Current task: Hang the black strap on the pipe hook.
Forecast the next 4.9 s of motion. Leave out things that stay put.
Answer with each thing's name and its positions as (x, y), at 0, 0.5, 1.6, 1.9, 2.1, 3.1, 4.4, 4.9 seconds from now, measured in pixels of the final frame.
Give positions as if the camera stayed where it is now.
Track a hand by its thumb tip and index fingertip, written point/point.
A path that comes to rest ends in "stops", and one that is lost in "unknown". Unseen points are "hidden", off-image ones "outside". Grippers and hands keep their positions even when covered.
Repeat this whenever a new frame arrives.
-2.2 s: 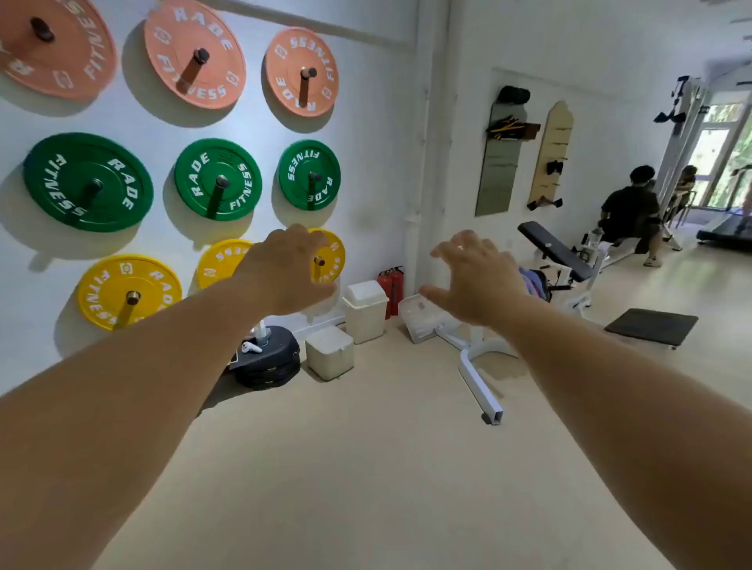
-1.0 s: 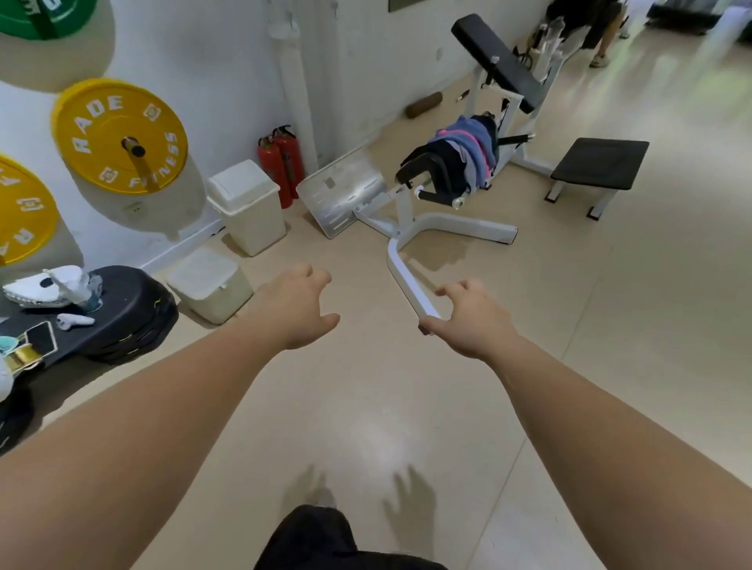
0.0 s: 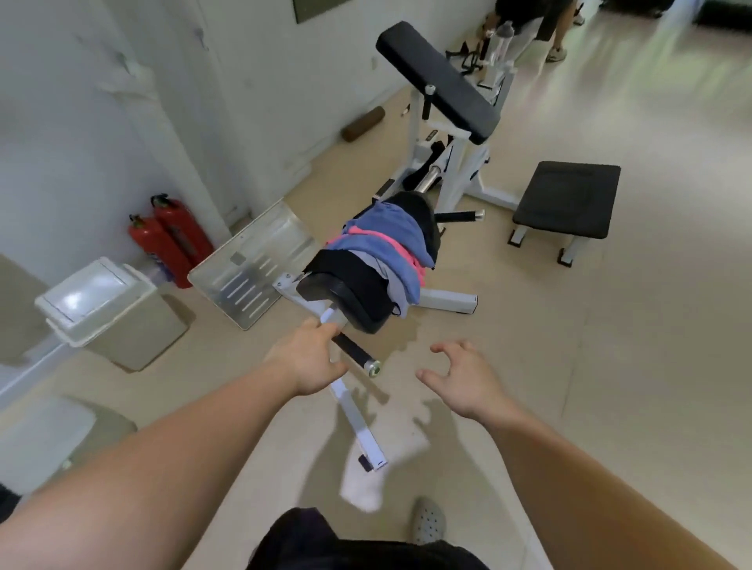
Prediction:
black wrist strap with loop: (353, 277) (353, 277) (339, 274) (342, 273) (351, 271) (383, 216) (369, 237) (340, 211)
black wrist strap with loop: (418, 213) (418, 213) (418, 213) (418, 213) (418, 213) (418, 213) (404, 207) (422, 179)
left hand: (346, 361)/(336, 333) (328, 287)/(320, 269) (330, 279)/(334, 263) (334, 284)/(334, 265) (332, 280)/(335, 263) (375, 197)/(380, 197) (367, 211)/(366, 211) (331, 188)/(334, 186)
right hand: (419, 370)/(432, 349) (376, 288)/(387, 276) (351, 271)/(362, 269) (356, 280)/(361, 274) (370, 271)/(369, 262) (424, 200)/(429, 202) (409, 196)/(414, 198) (430, 150)/(423, 152)

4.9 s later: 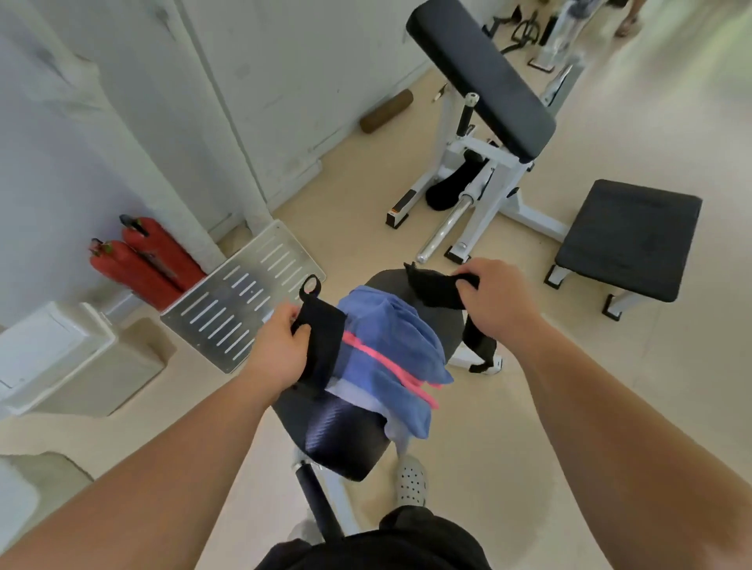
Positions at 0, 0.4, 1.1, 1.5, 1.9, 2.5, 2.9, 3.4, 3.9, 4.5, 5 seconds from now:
black wrist strap with loop: (320, 341) (159, 348) (59, 477) (31, 499) outside (18, 550) (98, 535) (23, 500) (64, 500) (47, 511) outside
black wrist strap with loop: (447, 293) (302, 390) (171, 383) (113, 364) (42, 444) (143, 394) (196, 389) (150, 433) (162, 468) (120, 426) (60, 474)
left hand: (302, 324)/(308, 318) (121, 315)/(139, 298) (50, 406)/(54, 396) outside outside outside/(4, 449) (34, 510)/(50, 504) outside/(2, 425) (19, 415)/(43, 395) outside/(36, 367) outside
right hand: (464, 277)/(452, 272) (278, 349)/(283, 337) (150, 449)/(152, 392) (304, 362)/(291, 366) (244, 373)/(247, 382) (174, 350)/(182, 350) (183, 362)/(203, 325) (99, 418)/(96, 417) (96, 387)/(107, 396) (33, 393)/(64, 375) outside

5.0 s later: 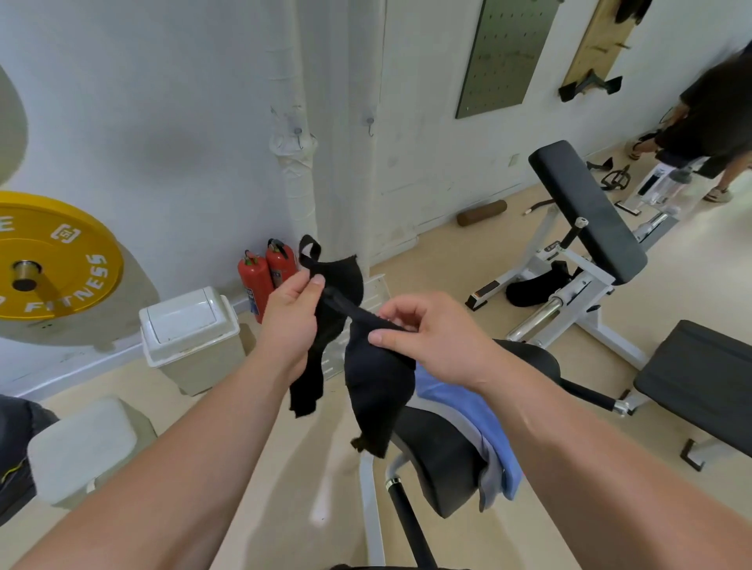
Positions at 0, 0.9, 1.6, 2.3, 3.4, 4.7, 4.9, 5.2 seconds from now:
black wrist strap with loop: (325, 323) (358, 380) (376, 361) (323, 348) (253, 296) (318, 219) (346, 217) (376, 214)
black wrist strap with loop: (378, 376) (374, 363) (388, 361) (331, 347) (260, 295) (322, 221) (349, 217) (378, 214)
left hand: (321, 277)/(338, 280) (364, 292)/(383, 299) (399, 354)/(399, 336) (308, 378)/(320, 354) (217, 174)/(222, 179) (318, 121)/(322, 120) (344, 127)/(345, 124) (365, 138)/(367, 136)
right hand: (371, 338)/(371, 335) (370, 311)/(388, 298) (404, 281)/(396, 269) (302, 263)/(296, 252) (234, 196)/(219, 180) (324, 121)/(320, 122) (354, 128)/(350, 128) (375, 139)/(373, 142)

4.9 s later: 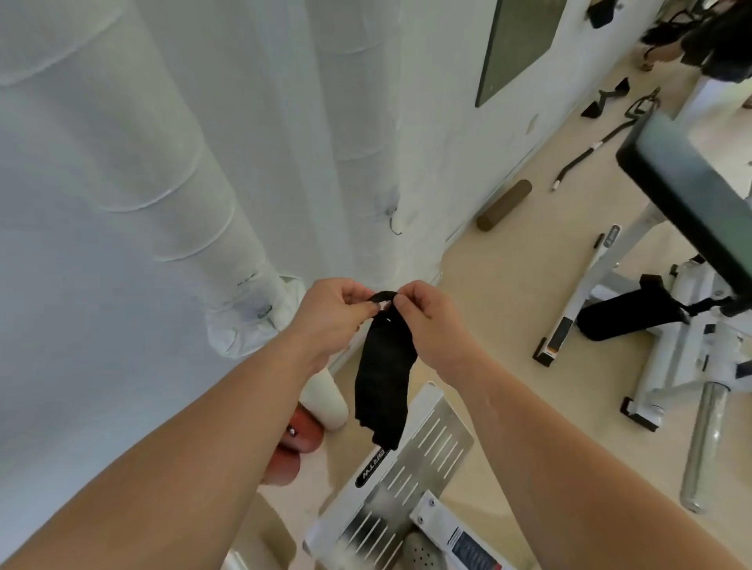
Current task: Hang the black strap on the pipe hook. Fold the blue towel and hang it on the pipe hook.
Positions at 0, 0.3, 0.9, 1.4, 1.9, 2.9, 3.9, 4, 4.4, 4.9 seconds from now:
black wrist strap with loop: (381, 368) (415, 316) (399, 296) (384, 294) (396, 295) stops
black wrist strap with loop: (387, 368) (419, 315) (403, 295) (387, 294) (398, 297) stops
left hand: (377, 304)/(379, 299) (399, 260)/(403, 258) (390, 233)/(393, 231) (395, 239)/(390, 254) (343, 292)/(333, 288) outside outside outside outside outside
right hand: (400, 298)/(394, 308) (418, 254)/(415, 264) (401, 228)/(399, 233) (407, 233)/(407, 235) (419, 295)/(422, 295) outside outside outside outside outside

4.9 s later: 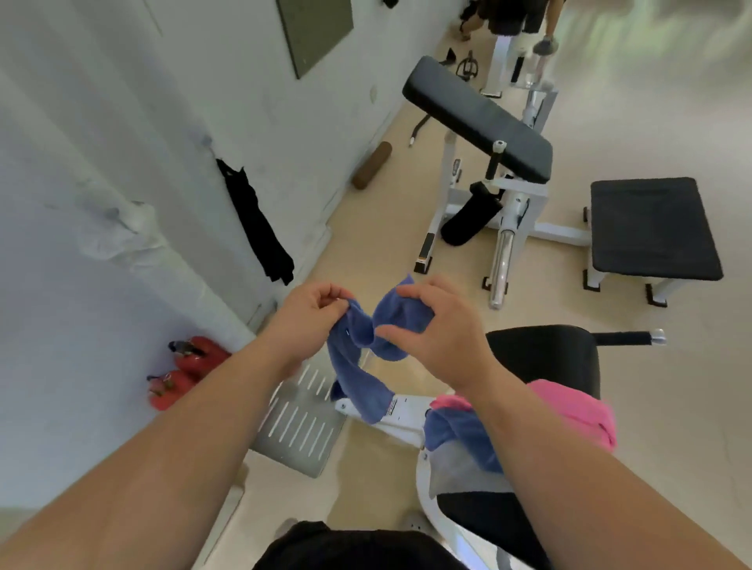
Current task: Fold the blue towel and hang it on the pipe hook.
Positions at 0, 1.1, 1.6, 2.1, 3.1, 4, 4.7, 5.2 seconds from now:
blue towel: (367, 338) (13, 394) outside (103, 285) (87, 299) (58, 296) (52, 305) (17, 309)
left hand: (337, 307)/(353, 304) outside (8, 352)/outside (69, 333)/(74, 334) (68, 282)/(95, 287) (59, 265)/(84, 278) (13, 274)/(27, 269) outside
right hand: (381, 329)/(396, 298) (95, 339)/(90, 336) (35, 348)/(30, 352) (150, 243)/(146, 250) (100, 279)/(87, 270) (81, 294)/(92, 252) (93, 299)/(81, 284) (169, 289)/(178, 289)

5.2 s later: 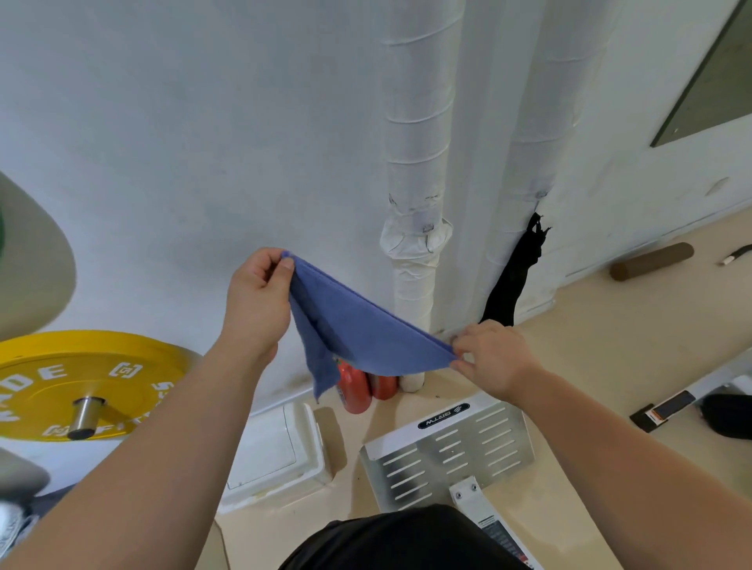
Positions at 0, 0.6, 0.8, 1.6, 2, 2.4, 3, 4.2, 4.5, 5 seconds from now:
blue towel: (358, 329) (385, 344) (387, 337) (411, 372) (406, 372) (423, 387) (394, 331) (376, 333) (373, 347) (400, 342)
left hand: (284, 258)/(297, 263) (280, 285)/(293, 296) (298, 284)/(310, 296) (397, 314)/(402, 321) (403, 311)/(412, 321) (408, 332)/(414, 317) (344, 280)/(355, 275) (366, 268)/(381, 263) (363, 278)/(375, 271) (345, 310)/(365, 301)
right hand: (450, 355)/(453, 353) (490, 318)/(493, 307) (483, 314)/(480, 299) (415, 324)/(419, 321) (406, 327)/(416, 326) (412, 314)/(431, 313) (444, 300)/(460, 304) (416, 339)/(408, 317) (410, 343)/(406, 342) (432, 326)/(430, 326)

